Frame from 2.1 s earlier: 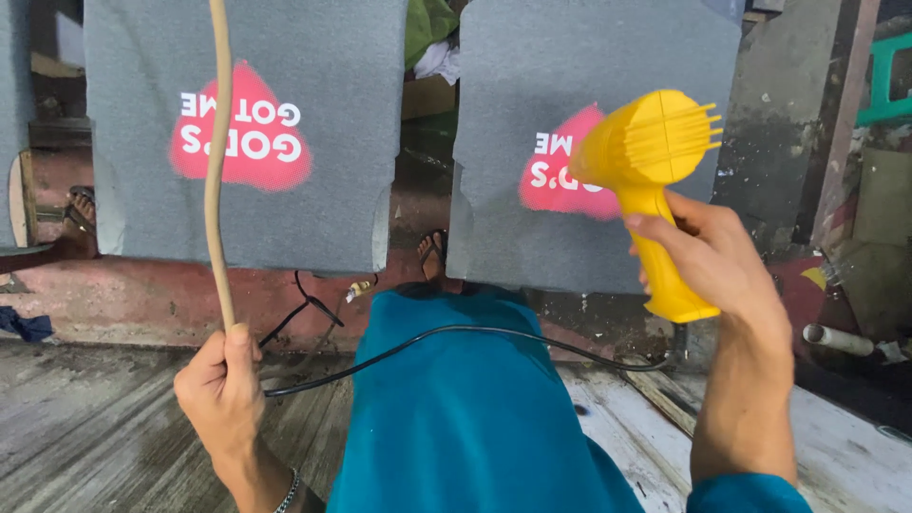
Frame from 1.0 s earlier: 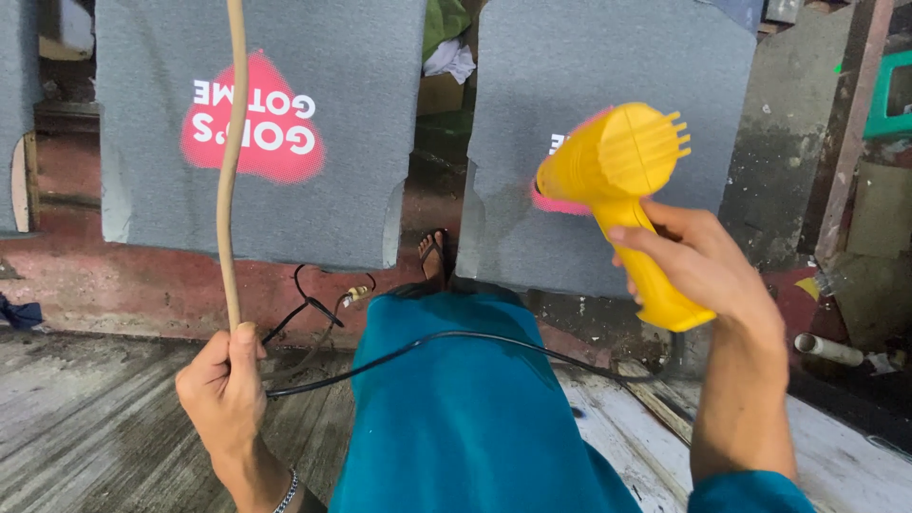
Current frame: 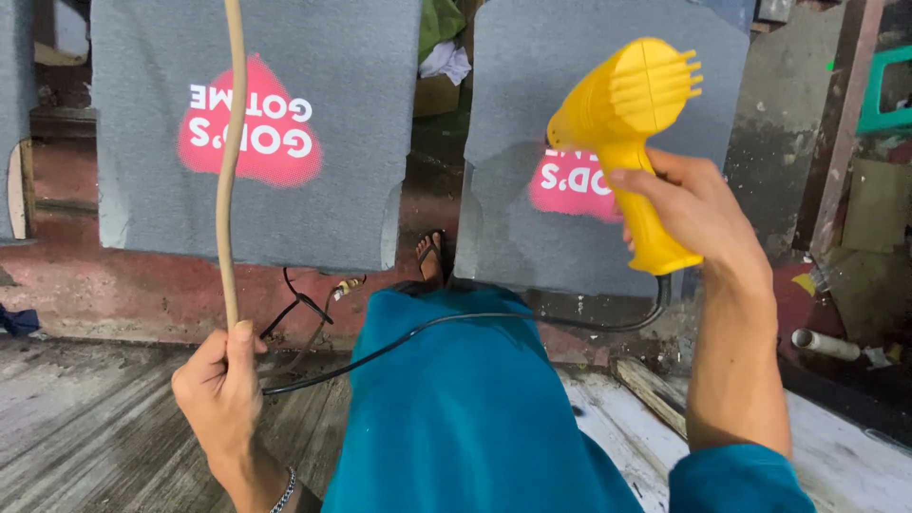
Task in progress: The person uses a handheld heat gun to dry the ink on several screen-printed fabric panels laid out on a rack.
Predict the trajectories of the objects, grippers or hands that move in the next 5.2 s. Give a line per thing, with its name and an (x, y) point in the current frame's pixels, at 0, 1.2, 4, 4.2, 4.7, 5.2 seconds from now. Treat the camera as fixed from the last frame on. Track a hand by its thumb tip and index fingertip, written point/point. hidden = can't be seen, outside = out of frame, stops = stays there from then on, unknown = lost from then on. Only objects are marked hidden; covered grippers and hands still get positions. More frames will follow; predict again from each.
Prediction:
yellow heat gun: (627, 131) (655, 130) (733, 169) (729, 158) (372, 183) (265, 131)
beige power cable: (225, 185) (228, 160) (289, 209) (235, 217) outside outside
left hand: (241, 325)/(263, 355) (244, 303)/(266, 337) (430, 479)/(384, 461) (361, 445)/(326, 453) (33, 401)/(52, 461) outside
right hand: (611, 178)/(614, 192) (639, 181)/(643, 200) (717, 204)/(711, 214) (710, 200)/(709, 216) (381, 226)/(387, 227) (259, 185)/(276, 197)

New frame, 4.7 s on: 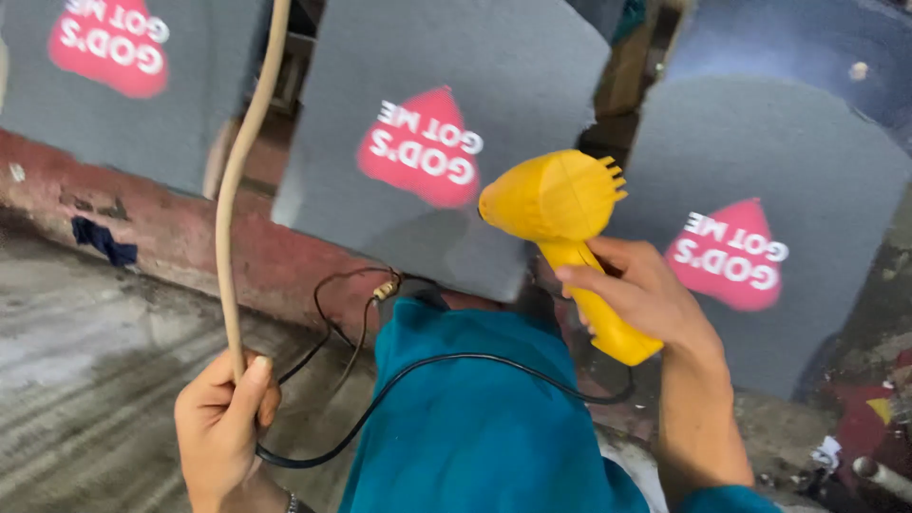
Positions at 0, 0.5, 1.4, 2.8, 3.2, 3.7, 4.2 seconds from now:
yellow heat gun: (561, 228) (489, 165) (488, 151) (453, 163) (439, 153) (432, 133) (414, 134)
beige power cable: (228, 192) (89, 93) (102, 72) (99, 84) (98, 84) (93, 92) (94, 96)
left hand: (261, 353)/(262, 410) (70, 249)/(94, 286) (60, 213)/(83, 247) (60, 218)/(84, 252) (61, 216)/(83, 252) (59, 222)/(79, 257) (55, 226)/(75, 262)
right hand: (565, 270)/(559, 269) (472, 210)/(475, 221) (467, 191)/(473, 201) (435, 197)/(442, 208) (425, 190)/(431, 197) (415, 177)/(423, 181) (402, 173)/(410, 180)

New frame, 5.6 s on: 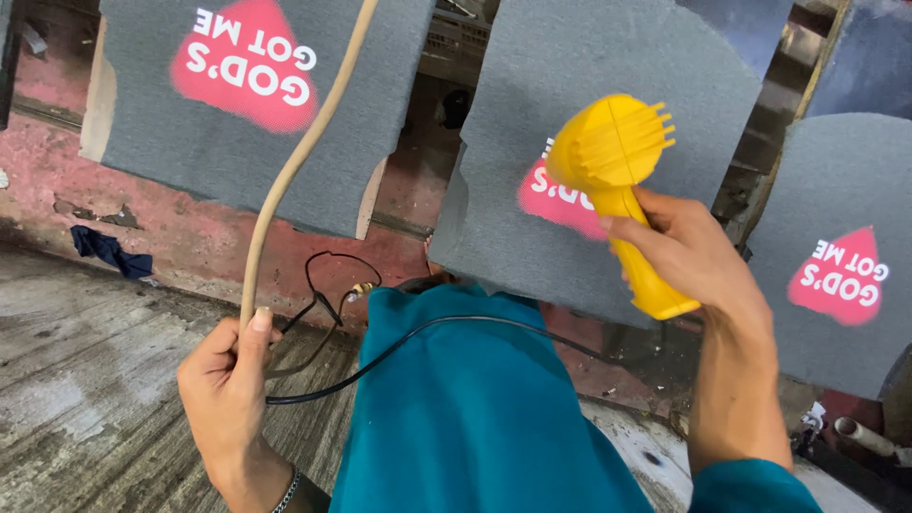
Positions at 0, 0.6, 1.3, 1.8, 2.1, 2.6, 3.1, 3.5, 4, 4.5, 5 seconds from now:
yellow heat gun: (613, 181) (613, 137) (639, 139) (654, 166) (669, 178) (690, 185) (703, 184) (719, 184) (730, 208) (627, 182) (309, 102)
beige power cable: (289, 168) (287, 169) (304, 160) (306, 150) (311, 146) (315, 143) (326, 136) (340, 129) (356, 120) (359, 103) (109, 31)
left hand: (260, 315)/(277, 348) (256, 322)/(273, 352) (262, 317)/(278, 346) (268, 306)/(283, 336) (269, 302)/(283, 333) (270, 297)/(282, 328) (282, 287)/(294, 319) (301, 275)/(311, 309) (321, 267)/(330, 300) (285, 248)/(276, 295) outside
right hand: (604, 227)/(594, 221) (602, 186)/(604, 198) (622, 189)/(628, 207) (640, 205)/(640, 219) (653, 215)/(650, 228) (672, 222)/(672, 242) (685, 223)/(678, 233) (702, 227)/(695, 238) (717, 242)/(703, 242) (612, 224)/(609, 234) (295, 144)/(309, 154)

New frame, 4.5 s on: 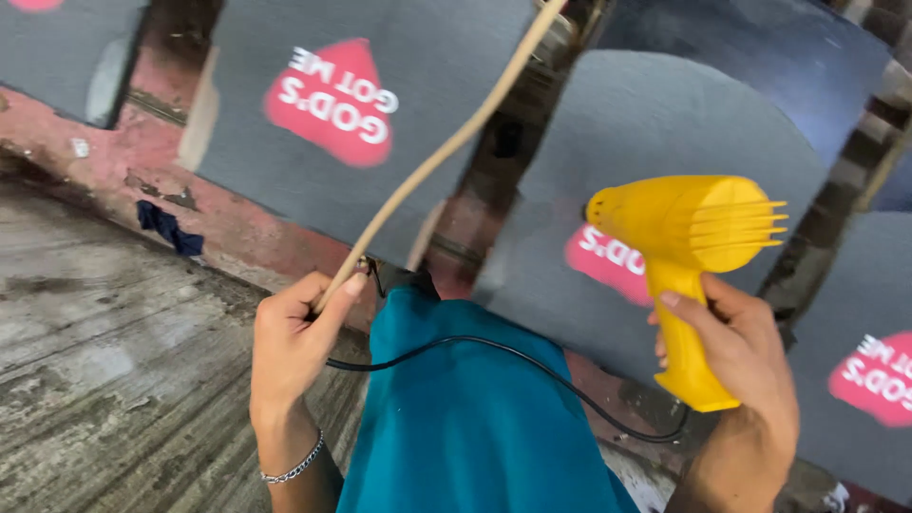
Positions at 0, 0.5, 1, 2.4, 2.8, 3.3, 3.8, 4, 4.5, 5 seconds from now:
yellow heat gun: (683, 258) (392, 148) (368, 134) (358, 116) (361, 121) (329, 102) (330, 114) (324, 94) (293, 91) (287, 80)
beige power cable: (439, 157) (237, 77) outside (126, 35) (101, 24) (109, 24) (83, 16) (78, 18) (82, 24) (72, 26)
left hand: (354, 281)/(340, 322) (94, 236)/(80, 248) outside/(25, 296) outside outside outside outside outside outside outside
right hand: (662, 297)/(657, 304) (374, 185)/(384, 193) (349, 164)/(358, 179) (336, 158)/(347, 169) (337, 162)/(348, 172) (310, 143)/(323, 151) (307, 151)/(325, 156) (302, 137)/(317, 147) (277, 131)/(291, 142) (267, 120)/(285, 128)

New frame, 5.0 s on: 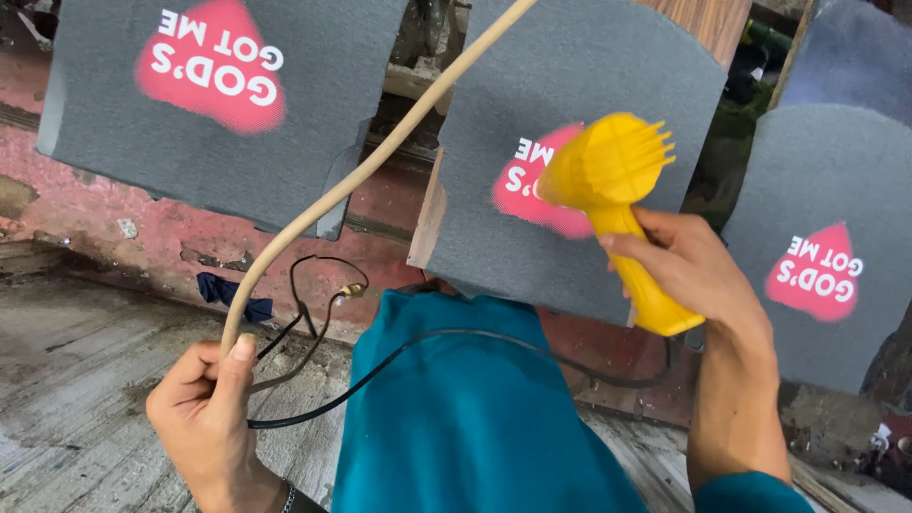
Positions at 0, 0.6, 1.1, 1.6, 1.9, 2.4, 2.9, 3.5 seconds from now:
yellow heat gun: (610, 198) (585, 188) (577, 152) (593, 148) (594, 146) (603, 142) (634, 174) (656, 189)
beige power cable: (368, 168) (367, 174) (370, 174) (360, 175) (366, 173) (366, 167) (364, 152) (371, 140)
left hand: (246, 338)/(246, 368) (242, 349)/(244, 372) (242, 351)/(245, 378) (233, 355)/(238, 379) (235, 350)/(237, 376) (232, 342)/(237, 372) (232, 327)/(234, 355) (237, 310)/(238, 339)
right hand: (603, 239)/(591, 237) (579, 232)/(575, 237) (572, 200)/(570, 206) (585, 189)/(584, 199) (586, 187)/(585, 197) (595, 187)/(595, 199) (622, 210)/(617, 219) (642, 221)/(635, 233)

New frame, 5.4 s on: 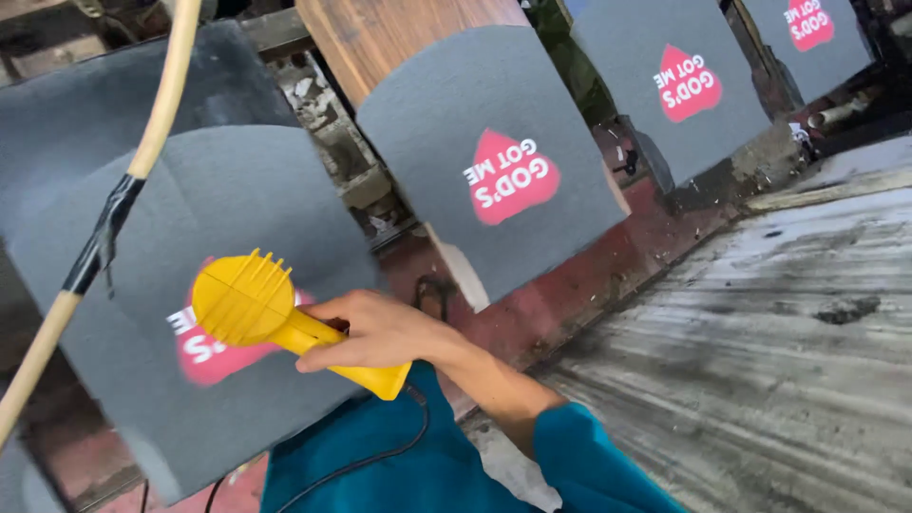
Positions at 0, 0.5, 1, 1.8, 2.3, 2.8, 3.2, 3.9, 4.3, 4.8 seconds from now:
yellow heat gun: (278, 316) (261, 361) (205, 375) (213, 387) (224, 363) (238, 355) (265, 336) (289, 332) (282, 316) (311, 321)
beige power cable: hidden (7, 495) outside outside outside outside outside outside outside outside
right hand: (297, 366)/(294, 325) (262, 411)/(272, 388) (231, 424)/(245, 416) (235, 437)/(258, 430) (241, 413)/(258, 403) (255, 405)/(268, 399) (284, 389)/(301, 384) (303, 383)/(315, 371) (296, 363)/(310, 362) (327, 372)/(337, 366)

